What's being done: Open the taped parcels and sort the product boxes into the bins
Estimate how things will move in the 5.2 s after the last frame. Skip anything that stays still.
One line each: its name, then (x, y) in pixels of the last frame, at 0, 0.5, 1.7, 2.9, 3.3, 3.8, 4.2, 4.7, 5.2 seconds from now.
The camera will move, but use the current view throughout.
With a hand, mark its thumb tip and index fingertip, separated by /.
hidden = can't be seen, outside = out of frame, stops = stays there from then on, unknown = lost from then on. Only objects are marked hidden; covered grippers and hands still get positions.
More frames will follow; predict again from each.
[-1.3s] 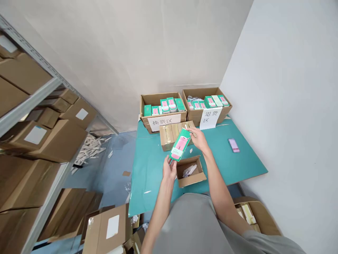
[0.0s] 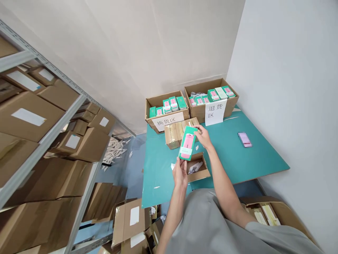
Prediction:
green and pink product box: (187, 143) (191, 142) (190, 141) (190, 140) (188, 141) (190, 141) (189, 142) (184, 142) (188, 155)
left hand: (178, 157)/(180, 158) (192, 157)/(192, 155) (191, 157)/(186, 156) (187, 154)/(185, 156) (193, 156)/(181, 154) (186, 153)/(190, 154) (192, 154)/(191, 156) (179, 144)/(182, 146) (179, 154)/(182, 154)
right hand: (194, 132)/(193, 128) (185, 131)/(188, 128) (190, 131)/(189, 124) (190, 130)/(191, 125) (188, 130)/(188, 127) (190, 129)/(189, 126) (187, 134)/(185, 129) (188, 152)/(186, 148) (191, 163)/(190, 159)

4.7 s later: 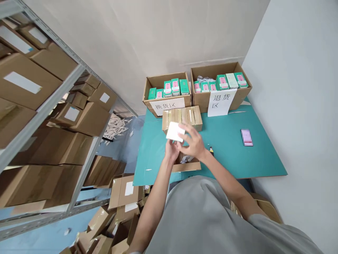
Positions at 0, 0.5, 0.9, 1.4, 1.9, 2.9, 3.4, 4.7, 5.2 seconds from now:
green and pink product box: (176, 133) (179, 146) (184, 141) (180, 142) (190, 146) (187, 128) (172, 107) (215, 81) (215, 81)
left hand: (172, 133)/(175, 136) (170, 144)/(173, 144) (177, 154)/(173, 152) (179, 123)/(178, 119) (185, 143)/(182, 141) (187, 136)/(182, 132) (173, 116)/(168, 115) (199, 113)/(199, 107) (168, 157)/(157, 151)
right hand: (177, 145)/(176, 140) (179, 156)/(179, 152) (194, 127)/(193, 128) (188, 146)/(180, 154) (198, 133)/(189, 137) (188, 134)/(186, 133) (174, 111)/(173, 109) (206, 111)/(206, 108) (200, 157)/(202, 155)

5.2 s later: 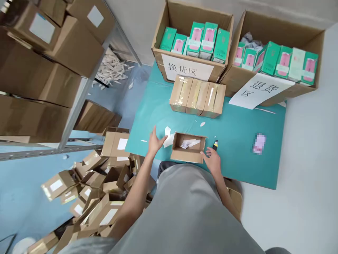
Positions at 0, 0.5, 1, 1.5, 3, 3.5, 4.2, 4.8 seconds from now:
open small cardboard carton: (188, 148) (191, 145) (191, 146) (197, 150) (197, 150) (157, 167) outside hidden
crumpled white packing paper: (168, 138) (173, 133) (164, 141) (193, 146) (199, 149) (155, 166) hidden hidden
left hand: (168, 137)/(157, 125) (173, 142)/(176, 136) (164, 139)/(166, 137) (189, 146)/(192, 139) (182, 151)/(181, 146) (139, 183)/(141, 181) outside (107, 207)/(114, 198)
right hand: (203, 151)/(206, 148) (205, 153)/(206, 152) (205, 152)/(205, 152) (211, 153)/(209, 153) (212, 158)/(210, 158) (172, 164)/(173, 164) outside (124, 195)/(123, 195)

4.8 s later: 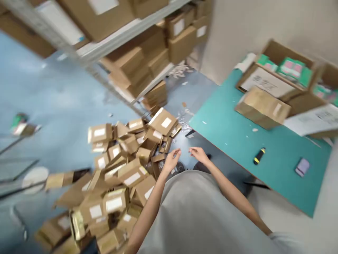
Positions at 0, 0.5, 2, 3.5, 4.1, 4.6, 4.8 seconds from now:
taped parcel with white label: (276, 114) (276, 114) (263, 139) (237, 139) (240, 138) (241, 138) (247, 133)
left hand: (180, 152)/(181, 150) (244, 139)/(239, 137) (247, 130)/(241, 125) (225, 141)/(225, 136) (223, 133)/(222, 134) (223, 140)/(223, 137) (229, 133)/(229, 131)
right hand: (189, 150)/(187, 151) (242, 141)/(239, 139) (257, 151)/(264, 144) (243, 152)/(244, 145) (253, 148)/(247, 150) (248, 150)/(246, 154) (256, 146)/(251, 149)

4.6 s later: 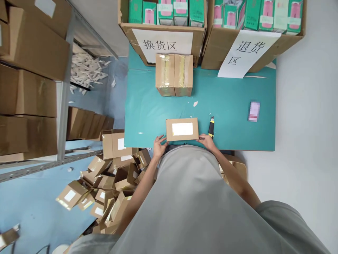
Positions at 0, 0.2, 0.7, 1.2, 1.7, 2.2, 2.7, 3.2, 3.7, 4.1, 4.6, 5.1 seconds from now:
taped parcel with white label: (182, 129) (182, 124) (181, 130) (180, 131) (179, 130) (179, 131) (179, 131) (179, 131) (179, 130) (179, 131) (179, 133) (192, 130)
left hand: (168, 142)/(168, 138) (166, 134)/(166, 132) (164, 131)/(166, 132) (168, 142)/(166, 135) (164, 132)/(165, 133) (161, 137)/(163, 140) (165, 141)/(165, 140) (166, 141)/(166, 141) (168, 143)/(167, 140) (164, 135)/(164, 135) (164, 133)/(165, 134) (188, 131)/(188, 134)
right hand: (194, 139)/(197, 141) (196, 133)/(197, 135) (195, 125)/(197, 131) (194, 138)/(194, 133) (195, 129)/(193, 130) (196, 130)/(198, 134) (196, 135)/(199, 137) (196, 137)/(199, 139) (195, 139)/(195, 138) (194, 130)/(195, 133) (192, 128)/(195, 133) (206, 127)/(210, 134)

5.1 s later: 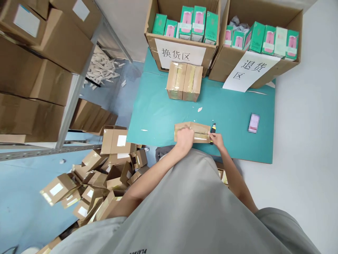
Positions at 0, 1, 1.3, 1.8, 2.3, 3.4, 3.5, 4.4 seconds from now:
taped parcel with white label: (194, 133) (181, 132) (176, 130) (164, 132) (169, 131) (184, 127) (184, 130) (184, 131)
left hand: (191, 132)/(191, 136) (169, 129)/(166, 131) (164, 129)/(160, 131) unknown
right hand: (208, 131)/(211, 139) (193, 130)/(194, 136) (190, 130)/(192, 133) (148, 135)/(148, 135) (170, 132)/(170, 133) (198, 139)/(198, 141) (199, 142)/(198, 144) (198, 132)/(198, 135)

